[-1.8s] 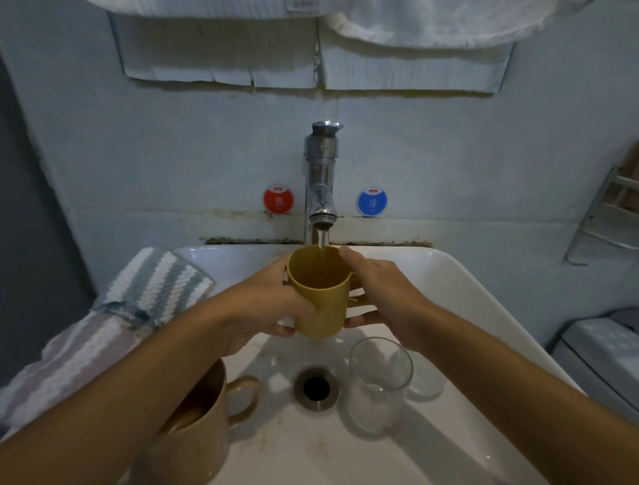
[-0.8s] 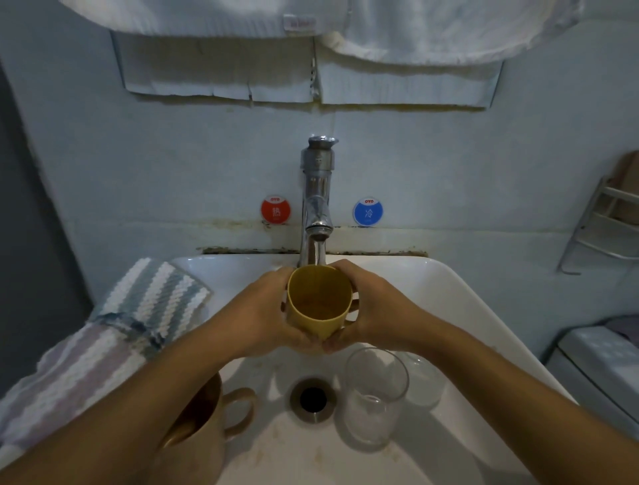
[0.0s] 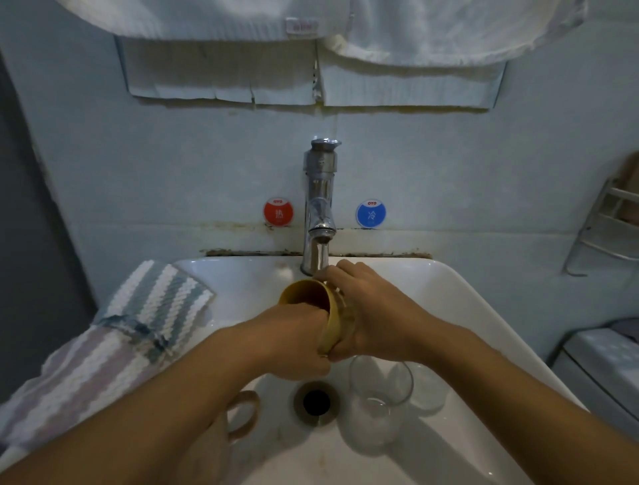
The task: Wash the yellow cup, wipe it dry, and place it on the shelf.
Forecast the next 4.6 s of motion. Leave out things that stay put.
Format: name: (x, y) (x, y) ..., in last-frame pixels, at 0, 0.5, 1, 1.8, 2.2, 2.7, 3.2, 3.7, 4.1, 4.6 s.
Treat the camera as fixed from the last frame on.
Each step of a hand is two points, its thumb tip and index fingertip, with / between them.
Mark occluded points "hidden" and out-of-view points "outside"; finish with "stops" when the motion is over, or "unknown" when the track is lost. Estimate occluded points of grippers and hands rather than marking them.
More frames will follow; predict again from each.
yellow cup: (319, 312) (328, 310) (334, 307) (339, 305) (346, 304) (353, 310) (354, 308) (356, 302) (359, 300) (356, 296)
left hand: (327, 359)/(335, 348) (344, 353)/(350, 336) (352, 349)/(352, 328) (353, 346)/(344, 321) (372, 322)/(353, 285) (366, 352)/(362, 321) (361, 348)/(367, 312) (365, 336)/(366, 302) (367, 337)/(367, 297) (373, 330)/(362, 299)
right hand: (316, 352)/(305, 278) (331, 349)/(314, 284) (334, 344)/(318, 283) (344, 333)/(330, 273) (353, 256)/(337, 271) (361, 256)/(347, 283) (361, 251)/(348, 278) (364, 246)/(350, 273) (365, 247)/(351, 276) (355, 248)/(343, 272)

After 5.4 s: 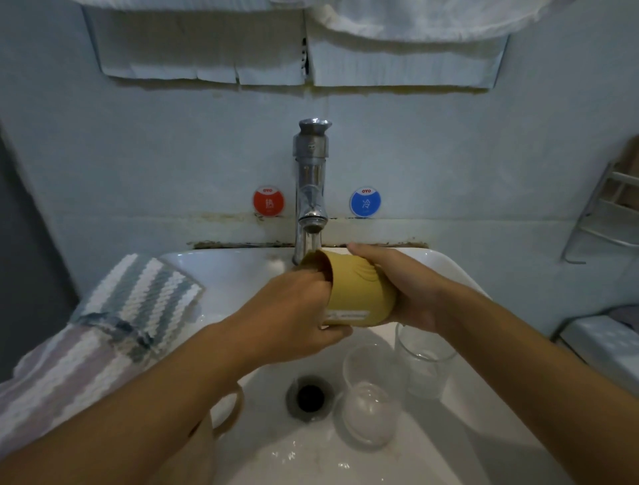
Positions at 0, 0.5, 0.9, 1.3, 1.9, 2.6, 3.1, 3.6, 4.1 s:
yellow cup: (352, 289) (353, 292) (353, 291) (345, 286) (355, 280) (356, 280) (351, 287) (346, 291) (338, 281)
left hand: (357, 329)/(363, 270) (362, 331)/(367, 277) (363, 333)/(364, 275) (363, 325)/(355, 270) (358, 318)/(370, 268) (352, 315)/(362, 255) (354, 321)/(354, 263) (344, 334)/(347, 283) (343, 319)/(341, 286)
right hand: (348, 247)/(342, 262) (347, 248)/(345, 265) (344, 250)/(340, 266) (346, 253)/(343, 261) (358, 237)/(343, 265) (357, 240)/(352, 264) (354, 248)/(348, 275) (351, 251)/(345, 279) (335, 315)/(326, 256)

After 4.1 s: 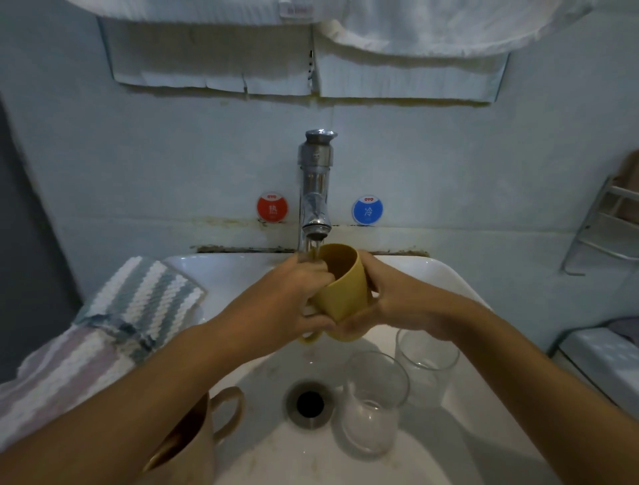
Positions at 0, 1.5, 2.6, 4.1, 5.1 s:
yellow cup: (339, 288) (319, 296) (310, 297) stops
pink and white striped cloth: (58, 383) (58, 383) (88, 388) (95, 375) (61, 388)
chrome faucet handle: (319, 138) (316, 151) stops
left hand: (344, 326)/(342, 293) (290, 185)/(297, 145) (89, 348)/(63, 384) (94, 280)/(98, 294) (50, 362)/(22, 394)
right hand: (337, 321)/(329, 263) (320, 339)/(315, 263) (322, 347)/(297, 260) (312, 343)/(298, 256) (310, 347)/(299, 259)

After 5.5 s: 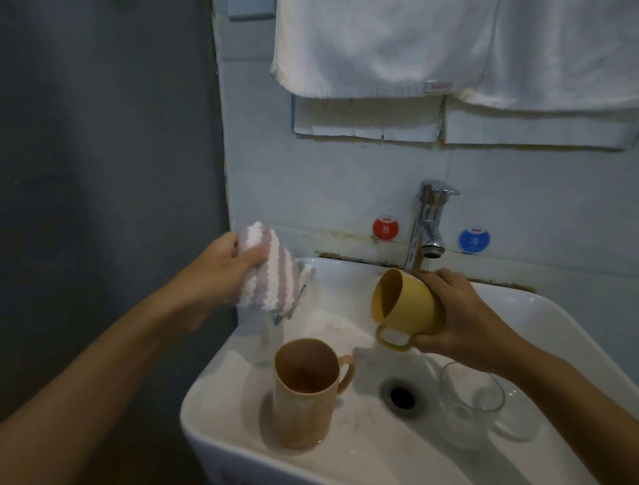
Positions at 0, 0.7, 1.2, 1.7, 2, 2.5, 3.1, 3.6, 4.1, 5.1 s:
yellow cup: (406, 304) (387, 297) (382, 298) (395, 299) (388, 302) (393, 301) (387, 282) (386, 293) (375, 295) (385, 289)
pink and white striped cloth: (268, 270) (352, 292) (351, 294) (349, 280) (345, 290) (357, 280) (352, 310) (355, 309) (342, 303) (354, 295)
left hand: (268, 243)/(270, 249) (355, 262)/(378, 274) (352, 263)/(373, 279) (336, 260)/(356, 267) (354, 263)/(358, 278) (348, 253)/(355, 272) (347, 281)/(355, 296) (384, 264)/(364, 285) (380, 277)/(354, 283) (351, 276)/(359, 287)
right hand: (403, 345)/(404, 271) (382, 312)/(395, 271) (372, 305)/(390, 269) (374, 308)/(406, 271) (374, 305)/(398, 277) (368, 304)/(407, 275) (378, 294)/(406, 257) (357, 306)/(397, 265) (375, 306)/(402, 263) (368, 326)/(401, 261)

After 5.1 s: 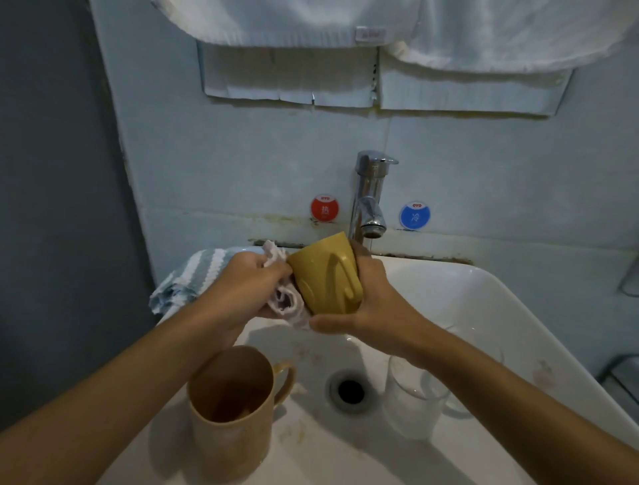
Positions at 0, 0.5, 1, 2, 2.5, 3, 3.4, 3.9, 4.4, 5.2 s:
yellow cup: (326, 276) (338, 274) (332, 276) (339, 267) (333, 269) (343, 266) (330, 277) (325, 287) (321, 297) (318, 270)
pink and white striped cloth: (284, 290) (303, 276) (284, 280) (287, 299) (285, 283) (295, 290) (291, 249) (340, 288) (288, 259) (238, 255)
left hand: (286, 265)/(296, 277) (312, 267)/(312, 274) (284, 262)/(291, 265) (292, 283)/(296, 287) (284, 269)/(282, 282) (298, 263)/(298, 266) (297, 241)/(297, 244) (356, 303)/(358, 283) (297, 251)/(295, 249) (214, 224)/(225, 232)
right hand: (307, 321)/(341, 243) (307, 320)/(347, 243) (331, 297)/(346, 250) (329, 288)/(353, 257) (320, 292)/(356, 248) (319, 285)/(355, 251) (303, 316)/(335, 257) (302, 329)/(317, 283) (317, 339)/(330, 265) (312, 304)/(339, 244)

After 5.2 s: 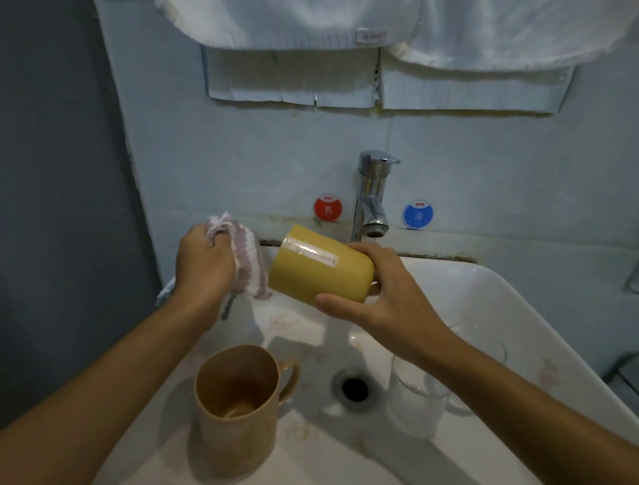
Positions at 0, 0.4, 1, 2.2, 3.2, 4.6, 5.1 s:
yellow cup: (321, 269) (325, 246) (333, 255) (314, 274) (320, 282) (331, 289) (324, 308)
pink and white striped cloth: (243, 255) (270, 289) (296, 323) (281, 318) (274, 308) (289, 246) (270, 324)
left hand: (219, 224)/(230, 233) (261, 259)/(274, 266) (302, 276)/(311, 288) (273, 283)/(293, 297) (276, 278)/(290, 286) (292, 227)/(295, 260) (287, 237)/(334, 291)
right hand: (316, 302)/(342, 244) (313, 295)/(355, 225) (325, 286)/(353, 228) (348, 263)/(332, 257) (332, 289)/(329, 269) (337, 296)/(342, 251) (325, 325)/(319, 269)

